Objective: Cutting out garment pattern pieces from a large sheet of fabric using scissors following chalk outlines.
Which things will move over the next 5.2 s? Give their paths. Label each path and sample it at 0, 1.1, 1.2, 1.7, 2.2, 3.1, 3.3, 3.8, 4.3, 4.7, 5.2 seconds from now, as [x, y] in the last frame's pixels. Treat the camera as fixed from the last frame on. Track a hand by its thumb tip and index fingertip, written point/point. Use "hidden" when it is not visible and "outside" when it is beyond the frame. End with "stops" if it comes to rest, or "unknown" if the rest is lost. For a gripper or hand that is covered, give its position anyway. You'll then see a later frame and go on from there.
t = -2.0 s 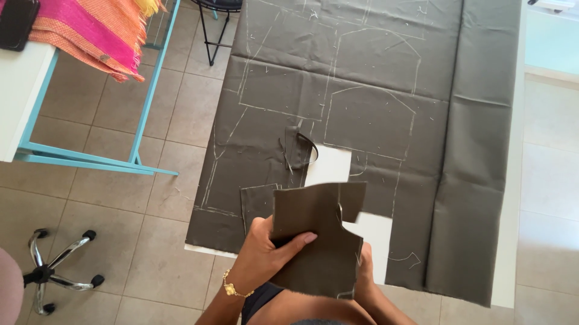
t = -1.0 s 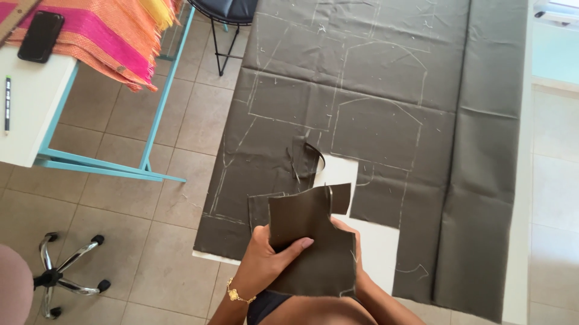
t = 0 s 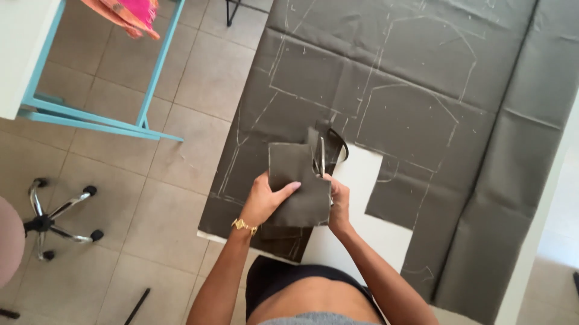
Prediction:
metal scissors: [324, 170] [435, 277] [438, 282] [427, 272] [417, 240] [420, 231] [423, 230] [429, 218] [435, 210] [436, 207] [434, 202]
olive fabric piece with double chalk curve: [297, 186] [271, 208] stops
left hand: [300, 183]/[290, 174] [392, 209]/[381, 189] [394, 214]/[392, 190] [398, 201]/[422, 201] [412, 222]/[420, 221] stops
right hand: [317, 183]/[317, 185] [421, 279]/[417, 269] [425, 282]/[420, 273] [421, 277]/[409, 272] [405, 240]/[399, 243] [405, 232]/[406, 245] [409, 229]/[410, 244] [415, 218]/[417, 236] [420, 210]/[425, 229] [421, 205]/[425, 225] [420, 200]/[422, 219]

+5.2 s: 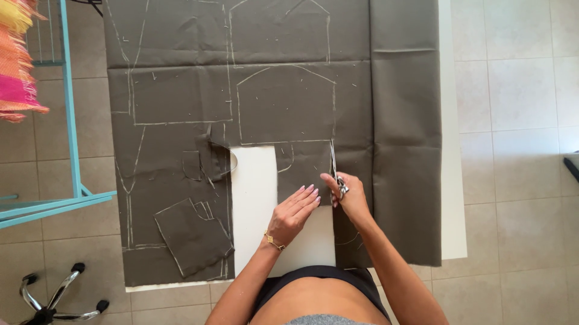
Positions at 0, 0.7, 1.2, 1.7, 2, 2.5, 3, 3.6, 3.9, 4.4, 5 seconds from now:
metal scissors: [336, 172] [337, 174] [354, 146] [359, 137] [360, 139] [353, 140] [345, 138] [336, 139] [336, 138] [326, 137] [313, 137]
left hand: [315, 205]/[321, 201] [313, 199]/[322, 187] [310, 195]/[323, 176] [309, 195]/[322, 175] [307, 196]/[321, 175] [306, 196]/[319, 175] [308, 198]/[318, 177] [310, 200]/[319, 179] stops
right hand: [322, 176]/[331, 193] [326, 175]/[329, 188] [352, 163]/[362, 166] [367, 157]/[370, 151] [368, 160]/[371, 153] [358, 158]/[359, 151] [351, 158]/[353, 151] [339, 157]/[344, 150] [342, 156]/[349, 147] [333, 155]/[339, 143] [320, 154]/[325, 141]

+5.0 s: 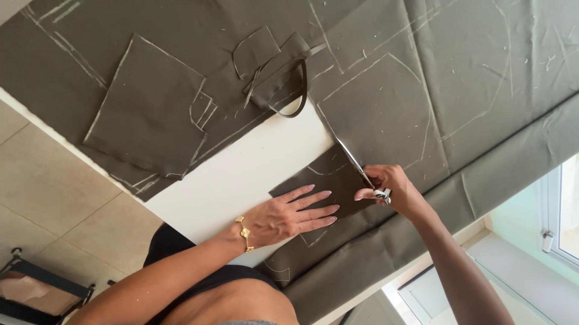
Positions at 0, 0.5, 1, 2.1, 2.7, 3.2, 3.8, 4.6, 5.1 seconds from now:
metal scissors: [365, 176] [363, 172] [364, 224] outside outside outside outside outside outside
olive fabric piece with single chalk curve: [322, 183] [322, 183] [314, 205] [330, 233] [267, 195] [272, 215] [251, 247] [246, 236] [246, 246]
left hand: [300, 217]/[336, 219] [300, 216]/[335, 220] [271, 231]/[278, 209] [283, 324]/[331, 244] [206, 261]/[262, 206] [219, 267]/[184, 270] outside/[249, 262] outside/[228, 240] outside/[221, 228]
right hand: [352, 195]/[368, 191] [351, 193]/[366, 189] [334, 228]/[340, 238] outside outside outside outside outside outside/[212, 318]

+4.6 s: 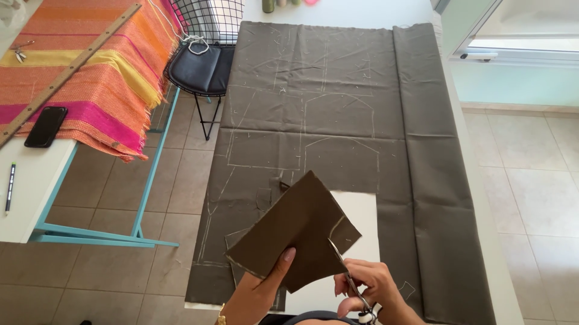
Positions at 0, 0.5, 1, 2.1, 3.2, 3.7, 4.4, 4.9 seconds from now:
metal scissors: [351, 282] [342, 281] [336, 282] [342, 288] hidden hidden [351, 292] [311, 242]
olive fabric piece with single chalk curve: [296, 232] [298, 234] [296, 237] [294, 239] [298, 240] [299, 243] [300, 265] [305, 276]
left hand: [291, 253]/[291, 238] [295, 252]/[284, 235] [299, 262]/[283, 244] [300, 262]/[282, 242] [310, 267]/[281, 243] [314, 267]/[285, 248] [290, 247]/[293, 235] [289, 241]/[284, 246]
right hand: [343, 315]/[347, 295] [332, 309]/[331, 289] [318, 301]/[327, 282] [327, 275]/[331, 269] unknown

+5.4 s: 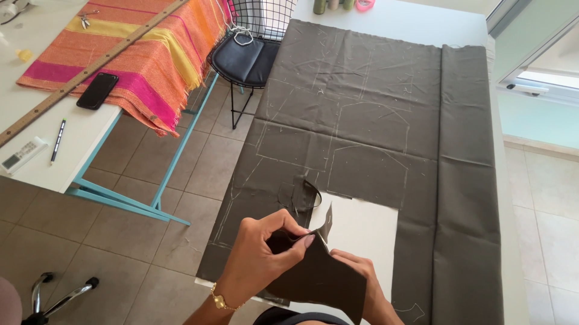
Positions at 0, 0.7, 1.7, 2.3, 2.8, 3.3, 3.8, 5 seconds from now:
metal scissors: [326, 247] [311, 245] [328, 234] [362, 232] [424, 294] outside [386, 235] [387, 212]
olive fabric piece with single chalk curve: [318, 275] [305, 279] [324, 259] [279, 220] [286, 242] stops
left hand: [309, 238]/[301, 244] [294, 243]/[290, 250] [317, 224]/[315, 221] [256, 220]/[255, 209] [328, 248]/[324, 226] [364, 201]/[359, 199] [343, 197]/[345, 202] [330, 200]/[333, 203]
right hand: [332, 269]/[344, 282] [309, 282]/[302, 284] [335, 275]/[333, 280] [348, 230]/[348, 246] [401, 290]/[404, 289] outside/[444, 320] [382, 227]/[371, 235] [388, 198]/[378, 207]

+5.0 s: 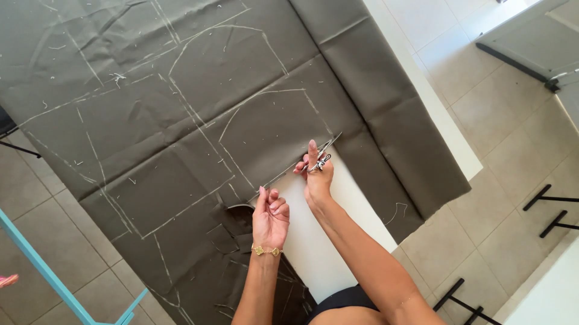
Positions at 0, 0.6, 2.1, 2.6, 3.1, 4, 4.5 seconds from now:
metal scissors: [323, 155] [322, 153] [346, 151] [347, 151] [346, 152] [342, 143] [340, 133]
left hand: [263, 188]/[268, 190] [264, 189]/[269, 187] [322, 134]/[333, 148] [327, 135]/[338, 151] stops
right hand: [313, 141]/[310, 156] [311, 139]/[309, 155] [341, 160]/[344, 172] [336, 160]/[344, 171] [336, 162]/[344, 171] [333, 153]/[342, 161] [329, 145]/[340, 153]

